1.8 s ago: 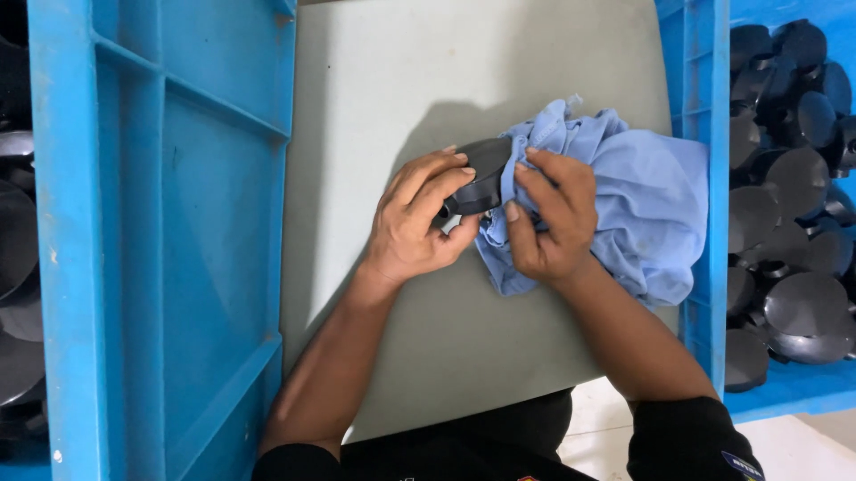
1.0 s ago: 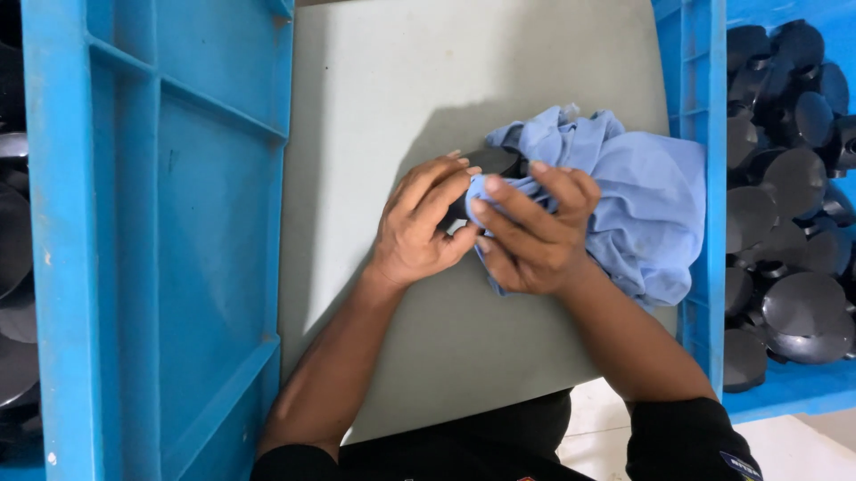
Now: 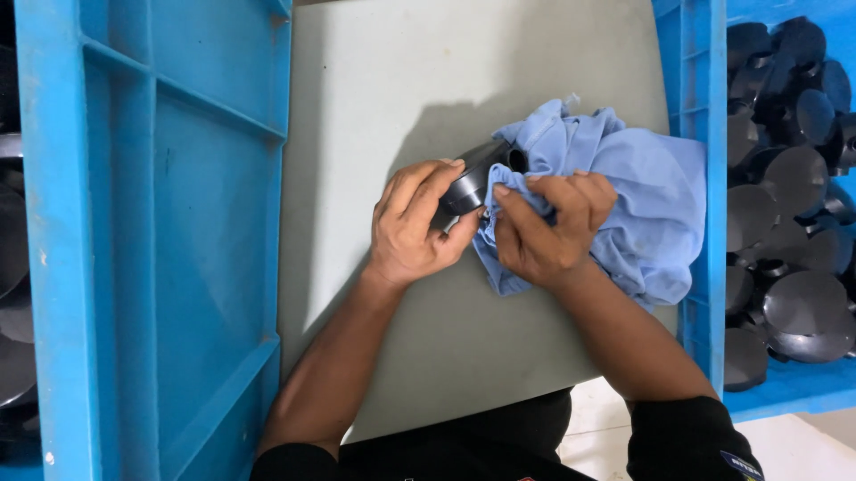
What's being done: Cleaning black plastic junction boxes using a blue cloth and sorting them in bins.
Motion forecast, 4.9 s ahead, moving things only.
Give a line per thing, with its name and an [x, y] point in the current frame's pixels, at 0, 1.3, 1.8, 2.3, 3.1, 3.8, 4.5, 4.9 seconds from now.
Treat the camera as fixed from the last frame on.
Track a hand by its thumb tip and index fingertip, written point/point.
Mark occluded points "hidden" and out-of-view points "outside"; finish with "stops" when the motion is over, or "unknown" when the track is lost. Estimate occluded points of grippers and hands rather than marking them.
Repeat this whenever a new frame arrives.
black round plastic junction box: [471, 178] [468, 195] [472, 191] [472, 182] stops
left hand: [474, 201]/[460, 167] [485, 209]/[465, 169] [482, 211]/[468, 169] [483, 207]/[488, 190] [477, 208]/[476, 189] [480, 212]/[471, 175] [473, 206]/[466, 172] [485, 208]/[477, 178]
right hand: [506, 197]/[499, 192] [526, 207]/[507, 210] [531, 201]/[516, 191] [518, 212]/[507, 202] [527, 209]/[517, 201] [502, 238]/[490, 225] [508, 224]/[486, 212] [512, 210]/[493, 200]

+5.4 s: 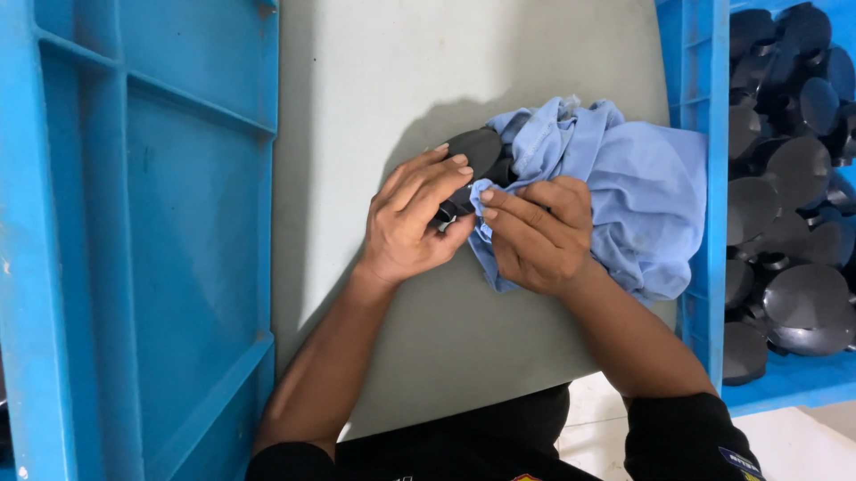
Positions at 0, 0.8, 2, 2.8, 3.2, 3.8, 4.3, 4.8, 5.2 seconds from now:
left hand: [473, 199]/[472, 175] [466, 199]/[462, 163] [471, 195]/[488, 183] [456, 188]/[457, 156] [476, 200]/[462, 166] [466, 200]/[458, 170] [456, 196]/[471, 166] [464, 199]/[464, 168] [460, 198]/[449, 162]
right hand: [501, 207]/[483, 212] [510, 198]/[498, 196] [490, 219]/[486, 219] [489, 223]/[481, 226] [485, 206]/[485, 188] [526, 210]/[521, 204] [495, 205]/[474, 182] [500, 196]/[480, 181] [534, 181]/[511, 182]

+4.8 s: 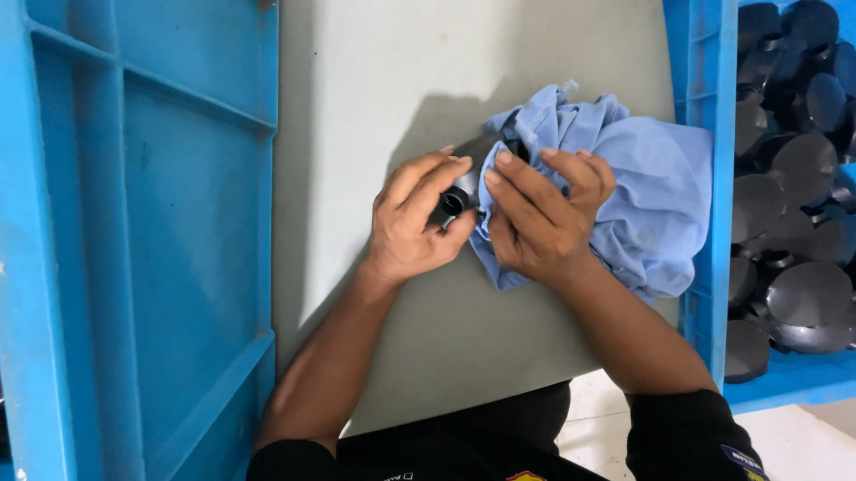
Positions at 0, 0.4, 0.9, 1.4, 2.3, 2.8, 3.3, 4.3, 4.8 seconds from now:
left hand: [466, 195]/[466, 164] [463, 194]/[451, 158] [475, 196]/[477, 162] [466, 186]/[496, 174] [456, 188]/[476, 171] [477, 196]/[465, 154] [467, 197]/[468, 169] [481, 195]/[470, 160] [475, 202]/[472, 156]
right hand: [502, 192]/[483, 177] [538, 177]/[514, 178] [508, 208]/[503, 206] [512, 201]/[501, 192] [519, 191]/[512, 185] [501, 196]/[500, 199] [523, 183]/[521, 167] [487, 209]/[497, 149] [466, 238]/[459, 202]

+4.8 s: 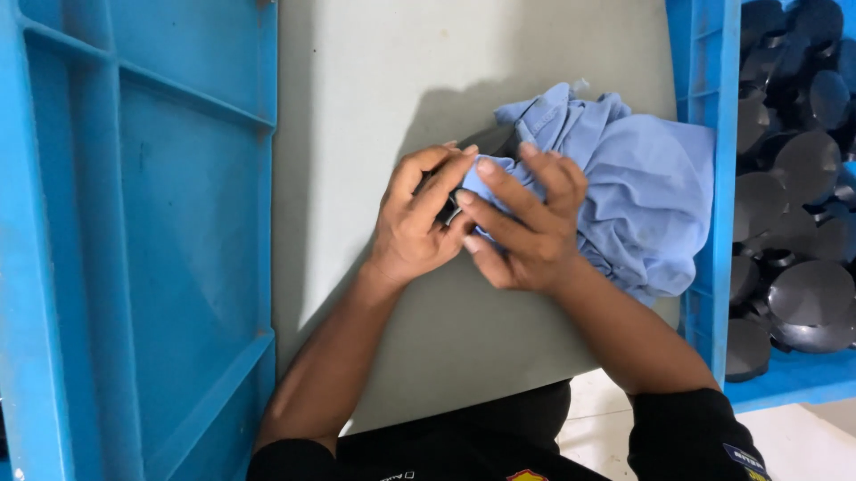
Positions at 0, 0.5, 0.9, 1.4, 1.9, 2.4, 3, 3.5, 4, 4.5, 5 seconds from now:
left hand: [475, 200]/[472, 154] [480, 198]/[466, 163] [480, 197]/[472, 162] [486, 201]/[477, 162] [472, 195]/[462, 160] [470, 193]/[454, 149] [469, 197]/[477, 167] [459, 185]/[494, 172] [452, 188]/[485, 170] [477, 195]/[474, 166] [484, 199]/[484, 168]
right hand: [466, 237]/[459, 200] [492, 230]/[497, 165] [502, 217]/[502, 159] [499, 194]/[497, 176] [501, 209]/[476, 190] [535, 179]/[510, 185] [534, 188]/[518, 186] [492, 230]/[471, 224] [518, 201]/[506, 185] [510, 200]/[514, 185] [524, 201]/[524, 183]

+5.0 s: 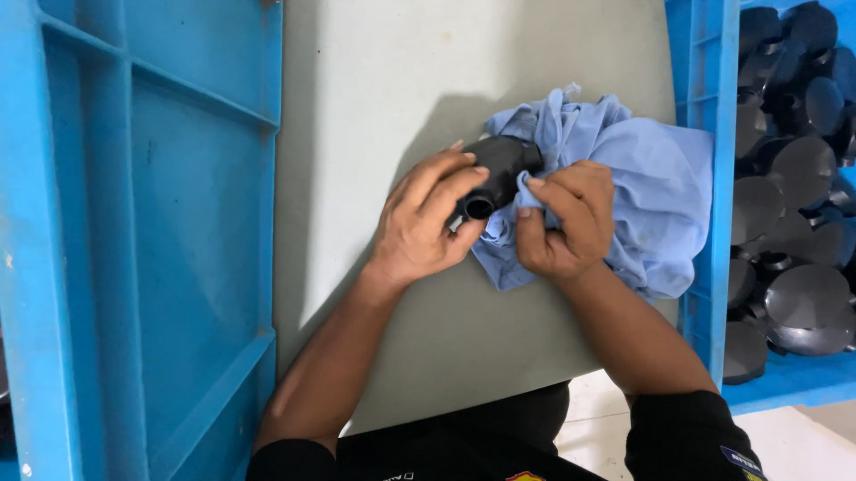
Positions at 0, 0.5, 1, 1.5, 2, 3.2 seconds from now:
black round plastic junction box: [492, 175] [489, 169] [484, 171] [482, 174] [476, 177] [466, 165]
right hand: [527, 203]/[526, 186] [514, 213]/[493, 196] [521, 206]/[512, 193] [520, 215]/[507, 217] [501, 201]/[494, 184] [494, 216]/[485, 210]

